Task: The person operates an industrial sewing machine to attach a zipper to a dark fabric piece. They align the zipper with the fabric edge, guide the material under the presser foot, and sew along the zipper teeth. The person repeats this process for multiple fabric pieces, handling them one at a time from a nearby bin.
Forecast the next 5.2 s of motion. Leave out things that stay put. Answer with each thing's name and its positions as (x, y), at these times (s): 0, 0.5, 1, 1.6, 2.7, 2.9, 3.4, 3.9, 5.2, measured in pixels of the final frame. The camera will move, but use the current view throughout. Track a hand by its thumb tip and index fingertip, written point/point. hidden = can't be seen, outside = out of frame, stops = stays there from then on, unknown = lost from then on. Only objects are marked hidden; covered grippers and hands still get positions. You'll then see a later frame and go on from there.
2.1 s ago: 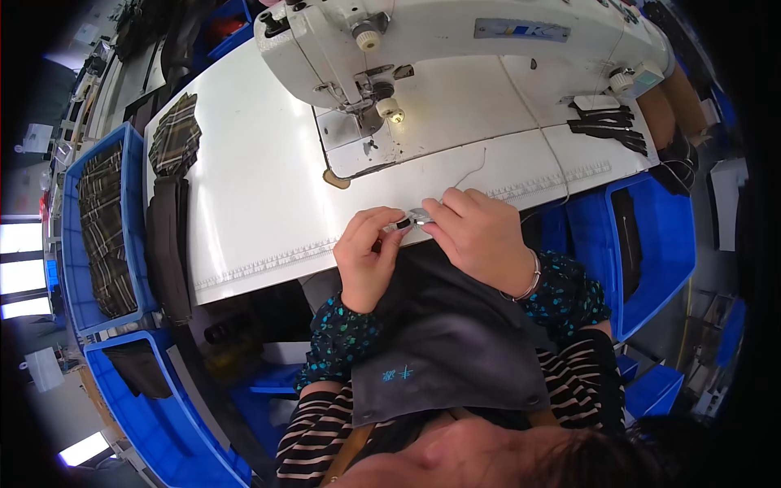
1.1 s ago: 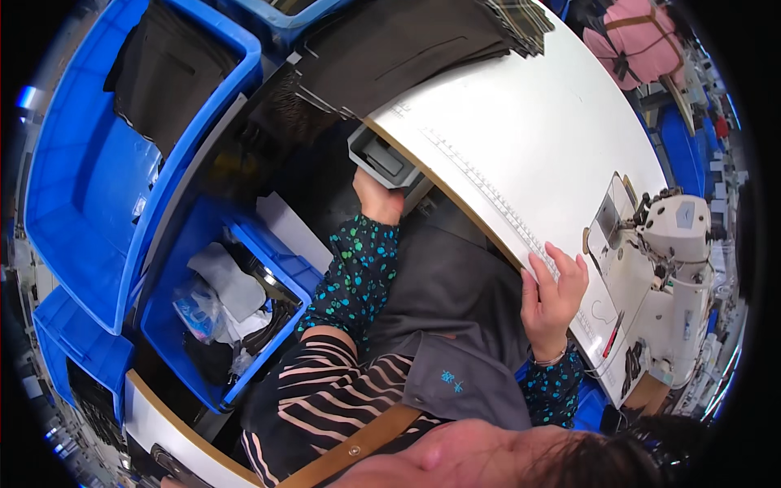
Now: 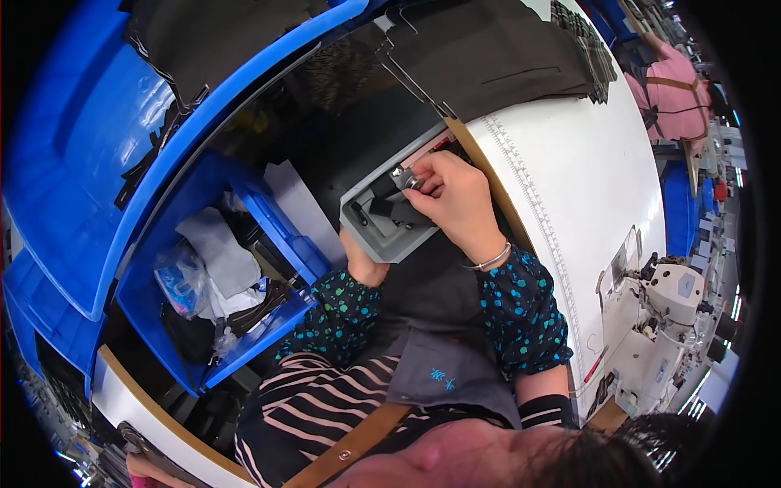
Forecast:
gray plastic drawer: (390, 205) (413, 192) (406, 127) hidden hidden hidden hidden hidden hidden
small metal bobbin: (405, 179) (475, 217) (614, 298) (670, 340) stops
left hand: (351, 205)/(367, 194) (386, 210)/(370, 208) (354, 124)/(345, 83) (398, 55)/(358, 25) (565, 242)/(574, 240) stops
right hand: (406, 195)/(414, 174) (462, 224)/(479, 196) (660, 371)/(664, 371) (669, 330)/(675, 333) (656, 344)/(654, 345) (676, 330)/(674, 329) (666, 328)/(664, 328) (664, 335)/(662, 337) (681, 326)/(678, 328)

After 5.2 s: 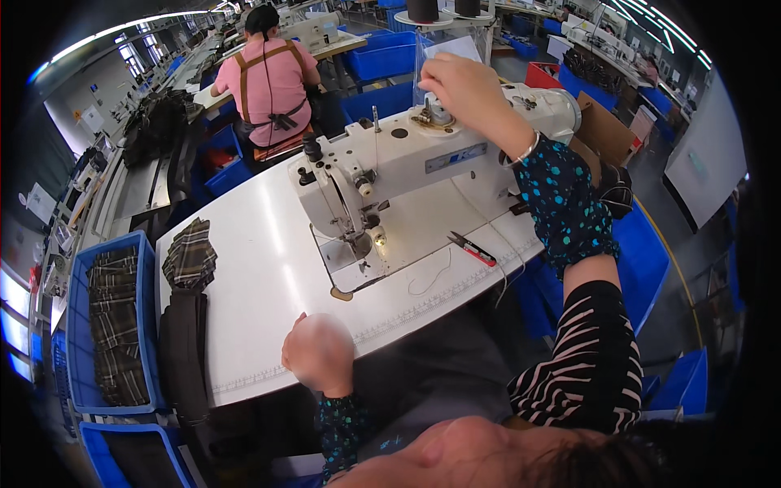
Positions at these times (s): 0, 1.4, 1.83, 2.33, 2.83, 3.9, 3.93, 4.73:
dark zipper: hidden hidden (538, 206) (536, 208) (542, 207) (428, 291) (426, 292) (460, 279)
left hand: (325, 329)/(320, 322) (318, 332)/(313, 324) (318, 330)/(314, 324) (476, 340)/(487, 322) (435, 330)/(435, 297) (301, 415)/(297, 406) (308, 411)/(302, 401) (193, 262)/(193, 266)
right hand: (419, 91)/(431, 90) (446, 336)/(450, 304) (556, 202)/(551, 194) (556, 202)/(548, 195) (559, 201)/(551, 193) (441, 282)/(439, 274) (440, 282)/(437, 274) (467, 275)/(454, 267)

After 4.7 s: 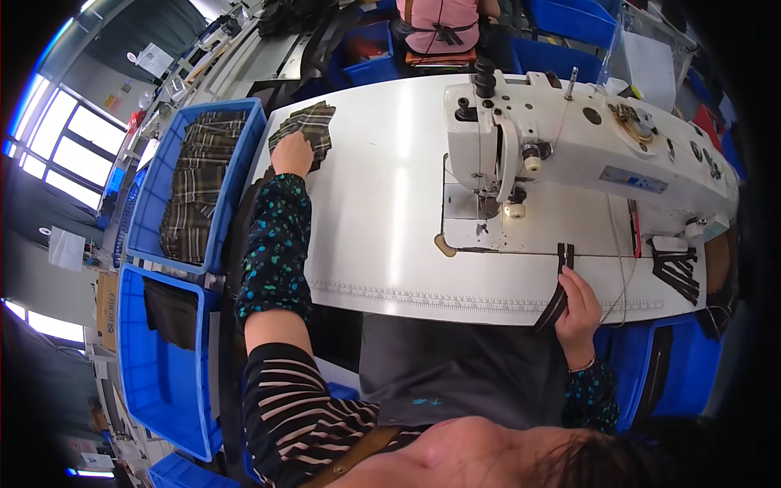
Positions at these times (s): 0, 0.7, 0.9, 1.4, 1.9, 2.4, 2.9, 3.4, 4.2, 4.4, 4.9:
dark zipper: (560, 290) (519, 309) (503, 292) (500, 272) (497, 271) (492, 265) (489, 253) (487, 263) (507, 271) (505, 274) (492, 265)
plaid fabric piece: (307, 132) (446, 274) (470, 284) (478, 269) (480, 269) (484, 276) (493, 264) stops
left hand: (304, 141)/(303, 144) (432, 303)/(438, 271) (446, 299)/(449, 274) (449, 249)/(454, 238) (459, 252)/(472, 224) (462, 258)/(476, 228) (470, 244)/(477, 212) (460, 281)/(473, 259) (476, 268)/(480, 223) (475, 273)/(480, 224) (474, 274)/(475, 227)
right hand: (568, 292)/(563, 276) (525, 304)/(516, 290) (498, 283)/(484, 265) (494, 252)/(487, 232) (493, 254)/(483, 225) (504, 239)/(488, 223) (506, 230)/(493, 218) (495, 244)/(485, 237) (499, 309)/(493, 298) (511, 284)/(507, 273) (496, 250)/(486, 230)

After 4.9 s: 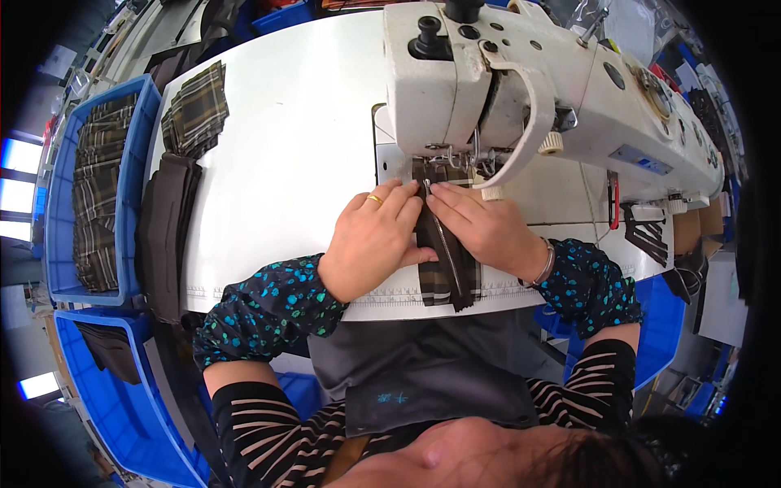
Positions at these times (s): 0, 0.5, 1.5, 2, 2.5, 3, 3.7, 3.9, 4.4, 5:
dark zipper: (444, 239) (443, 245) (437, 244) (439, 244) (444, 235) (446, 237) (431, 226) stops
plaid fabric piece: (448, 234) (448, 239) (447, 246) (449, 246) (454, 241) (457, 243) (461, 225) stops
left hand: (423, 253)/(420, 197) (422, 253)/(424, 195) (425, 262)/(419, 193) (424, 262)/(420, 196) (433, 248)/(424, 198) (432, 260)/(441, 212) (414, 298)/(433, 274) (423, 301)/(439, 280) (430, 306)/(443, 286) (429, 311)/(441, 295)
right hand: (449, 223)/(435, 200) (449, 233)/(438, 209) (449, 229)/(438, 193) (451, 228)/(439, 194) (456, 217)/(447, 187) (459, 230)/(451, 195) (445, 320)/(438, 301) (441, 320)/(440, 304) (447, 326)/(450, 307) (450, 325)/(450, 308)

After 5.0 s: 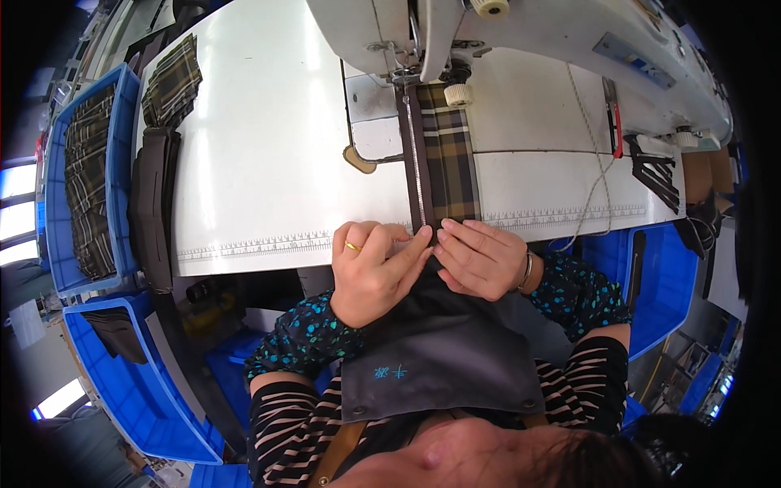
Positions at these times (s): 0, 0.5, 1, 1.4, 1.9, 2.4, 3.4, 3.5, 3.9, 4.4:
dark zipper: (416, 162) (418, 167) (421, 170) (421, 167) (420, 166) (419, 173) (420, 205) (420, 205) (416, 182) (420, 171)
plaid fabric piece: (449, 159) (449, 161) (456, 185) (446, 172) (447, 172) (449, 181) (462, 225) stops
dark slotted fabric panel: hidden hidden hidden (149, 203) (151, 204) (344, 212) (380, 205) (380, 204) (375, 189) (372, 168)
left hand: (420, 251)/(430, 232) (418, 261)/(432, 244) (423, 265)/(433, 247) (260, 211)/(242, 189) (146, 220)/(143, 217) (398, 230)/(401, 183) (403, 158)/(406, 106) (401, 157)/(405, 106) (390, 132)/(390, 103) (395, 139)/(391, 105)
right hand: (444, 267)/(443, 248) (448, 233)/(449, 216) (425, 189)/(414, 128) (432, 192)/(419, 127) (429, 190)/(419, 125) (429, 194)/(416, 129) (438, 201)/(438, 151) (437, 201)/(437, 150) (436, 203)/(424, 142) (435, 203)/(421, 139)

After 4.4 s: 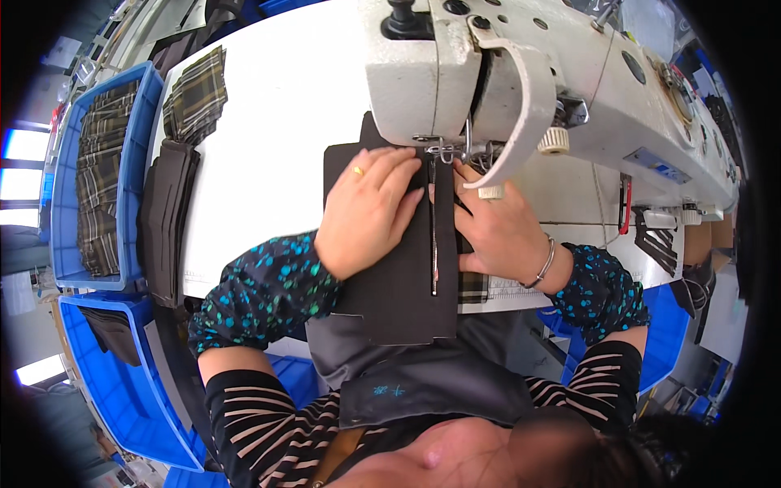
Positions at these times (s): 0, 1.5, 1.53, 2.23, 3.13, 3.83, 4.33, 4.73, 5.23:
plaid fabric piece: (472, 287) (474, 249) (473, 250) (476, 267) (474, 273) (479, 271) (484, 224) stops
left hand: (416, 196)/(416, 163) (421, 212)/(427, 175) (421, 212)/(427, 175) (421, 212)/(427, 170) (423, 238)/(424, 171) (431, 238)/(430, 172) (445, 234)/(439, 171) unknown
right hand: (445, 260)/(440, 198) (460, 242)/(462, 202) (462, 235)/(465, 196) (441, 235)/(443, 180) (438, 251)/(447, 196) (444, 250)/(443, 181) unknown

